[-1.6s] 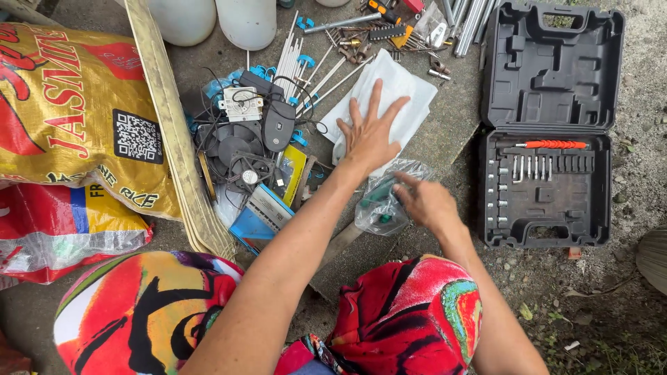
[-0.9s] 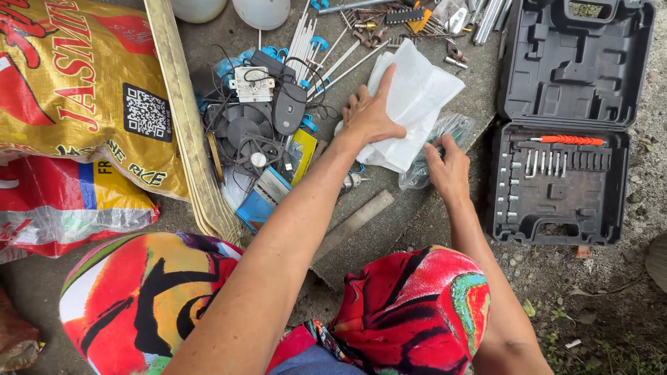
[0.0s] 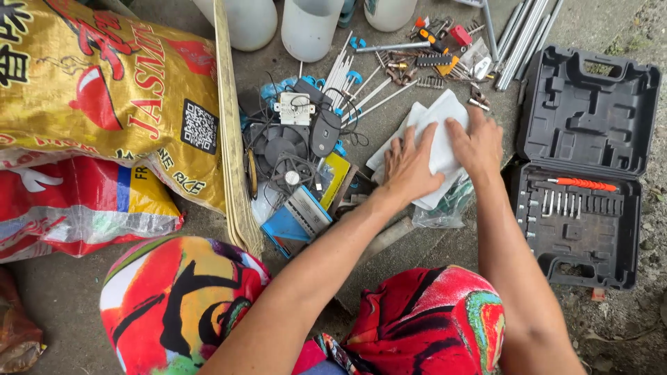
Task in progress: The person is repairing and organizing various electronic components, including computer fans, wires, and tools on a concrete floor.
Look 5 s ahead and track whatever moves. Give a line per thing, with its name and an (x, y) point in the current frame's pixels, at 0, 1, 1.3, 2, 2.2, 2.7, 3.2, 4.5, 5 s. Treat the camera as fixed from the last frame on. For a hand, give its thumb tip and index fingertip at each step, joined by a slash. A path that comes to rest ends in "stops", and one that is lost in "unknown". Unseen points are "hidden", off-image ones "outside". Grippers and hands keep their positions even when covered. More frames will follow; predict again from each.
silver L-shaped wrench: (392, 47) (392, 47) (385, 42) outside (496, 12) (506, 14) (490, 17) stops
left hand: (438, 181)/(432, 122) (423, 135)/(401, 103) (391, 106)/(383, 78) (469, 127)/(437, 94) (468, 127)/(440, 96) (466, 123)/(441, 97) (463, 123)/(440, 98) (360, 112)/(361, 110) (332, 95)/(336, 86)
right hand: (448, 123)/(468, 109) (417, 82)/(406, 67) (400, 67)/(392, 55) (503, 32)/(507, 27) (495, 41)/(500, 34) (514, 49)/(525, 39) (486, 105)/(499, 70) (365, 77)/(363, 67) (347, 41)/(348, 34)

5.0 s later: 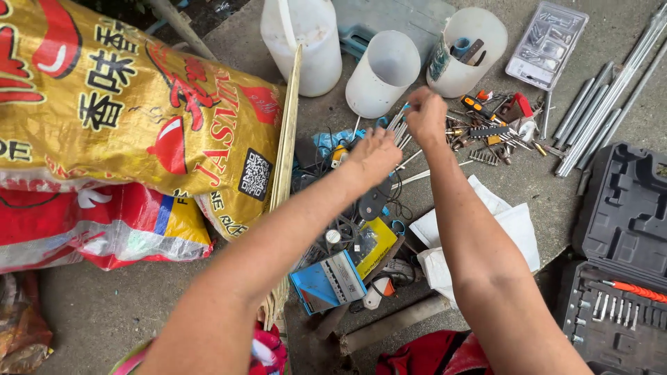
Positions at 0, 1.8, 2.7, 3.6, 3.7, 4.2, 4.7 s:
white paper sheets: (474, 237) (474, 237) (474, 237) (474, 237) (474, 237) (474, 237) (490, 227)
cream fan blades: (283, 167) (394, 66) (412, 16) (420, 45) stops
translucent plastic cup: (382, 73) (382, 73) (359, 59) stops
right hand: (405, 108)/(407, 102) (398, 172)/(404, 141) (414, 43)/(429, 40) (379, 124)/(390, 128) (381, 132)/(391, 137) (369, 155)/(378, 135) (499, 226)/(540, 221)

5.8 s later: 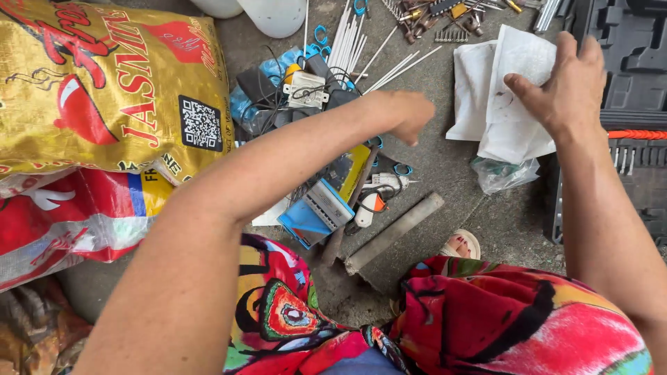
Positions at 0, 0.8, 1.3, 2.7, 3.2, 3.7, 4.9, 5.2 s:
white paper sheets: (505, 96) (510, 83) stops
few thin white rods: (401, 69) (401, 69) (401, 69) (399, 78) (474, 64) (416, 103) (316, 72) (316, 72)
left hand: (414, 145)/(413, 124) (370, 166)/(369, 145) (366, 125)/(363, 86) (324, 120)/(317, 111) (340, 114)/(344, 106) (383, 152)/(384, 145) (347, 112)/(329, 102) (348, 101)/(343, 92)
right hand: (509, 87)/(566, 38) (422, 197)/(410, 189) (367, 132)/(372, 134) (380, 104)/(377, 104) (483, 100)/(479, 96) (423, 123)/(432, 109) (366, 63)/(361, 59) (355, 65)/(354, 61)

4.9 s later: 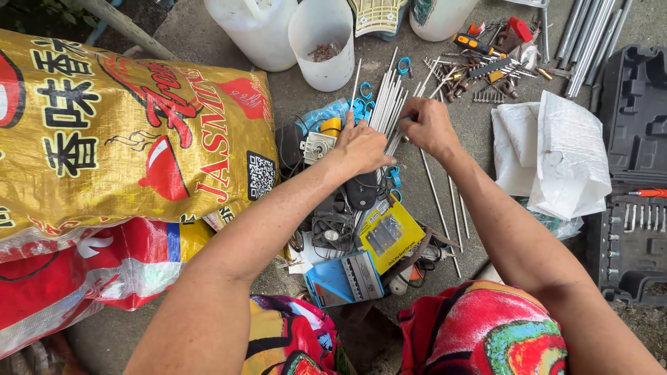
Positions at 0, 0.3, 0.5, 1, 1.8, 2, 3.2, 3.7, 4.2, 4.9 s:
few thin white rods: (438, 198) (438, 198) (438, 198) (438, 198) (438, 198) (438, 198) (438, 198) (438, 198) (460, 185) (455, 177)
bundle of thin white rods: (388, 104) (388, 104) (388, 104) (388, 104) (388, 104) (388, 104) (388, 104) (388, 104) (388, 104) (412, 106)
thin white rod: hidden hidden hidden hidden hidden hidden (418, 187) (480, 84) (448, 176) hidden
left hand: (388, 167)/(370, 157) (388, 157)/(383, 147) (375, 151)/(378, 148) (381, 153)/(376, 146) (378, 139)/(375, 136) (383, 144)/(378, 140) (408, 194)/(405, 193) (495, 65)/(475, 87) (434, 174)/(437, 164) (392, 150)/(384, 107)
right hand: (408, 124)/(403, 121) (399, 127)/(398, 123) (397, 134)/(402, 132) (404, 115)/(404, 111) (383, 145)/(384, 145) (384, 146)/(386, 143) (461, 158)/(459, 159) (453, 151)/(439, 143) (454, 209)/(464, 212) (453, 212)/(461, 206)

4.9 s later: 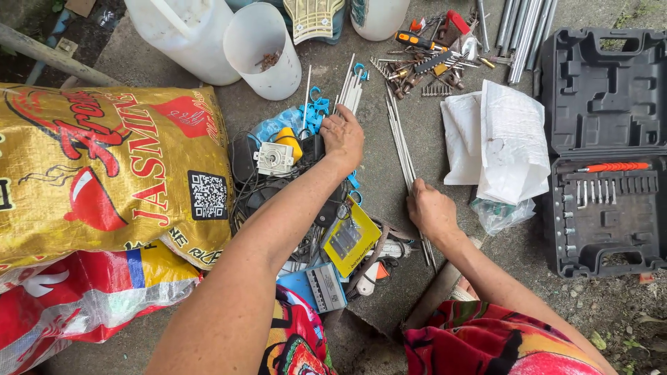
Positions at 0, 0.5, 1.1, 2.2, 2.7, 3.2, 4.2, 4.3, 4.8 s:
bundle of thin white rods: (348, 99) (347, 113) (343, 113) (360, 108) (444, 104) (413, 100) (389, 200) stops
left hand: (349, 145)/(334, 103) (348, 140)/(335, 122) (340, 141)/(338, 136) (449, 74)/(440, 5) (386, 146)/(377, 153) (342, 181)/(340, 177) (325, 175)/(327, 129) (328, 163)/(335, 131) (313, 135)/(308, 119)
right hand: (412, 200)/(419, 192) (402, 192)/(414, 185) (396, 186)/(399, 181) (343, 135)/(346, 115) (404, 106)/(415, 106) (393, 107)/(403, 114) (368, 166)/(364, 155) (363, 172)/(350, 157) (368, 149)/(363, 148)

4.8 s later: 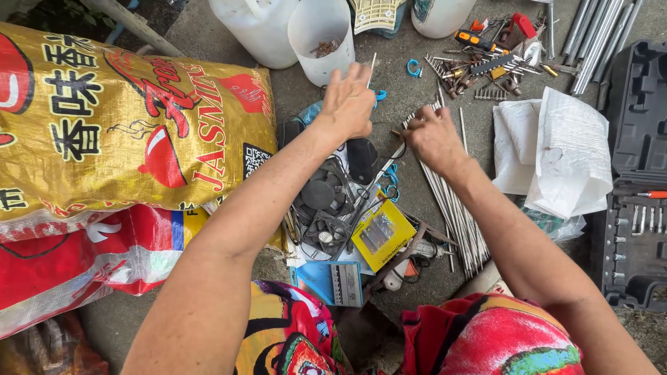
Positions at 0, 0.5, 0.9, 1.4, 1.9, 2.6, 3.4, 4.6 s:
yellow blister pack: (382, 233) (382, 233) (382, 233) (382, 233) (382, 233) (385, 216) (487, 110) (535, 47)
small bunch of thin white rods: (386, 167) (405, 151) (443, 52) (485, 72) (443, 160) hidden hidden hidden
thin white rod: (371, 71) (371, 71) (371, 71) (371, 71) (371, 64) (382, 53) hidden hidden
left hand: (359, 122)/(356, 106) (415, 131)/(411, 122) (468, 47)/(455, 64) (386, 128)/(398, 112) (371, 84)/(365, 80) (369, 65)/(370, 60) outside (473, 98)/(484, 64)
right hand: (410, 143)/(405, 141) (440, 111)/(441, 110) (416, 116)/(453, 48) (444, 97)/(440, 111) (444, 169)/(450, 158) (395, 205)/(404, 209) (480, 87)/(500, 63) (555, 80)/(552, 71)

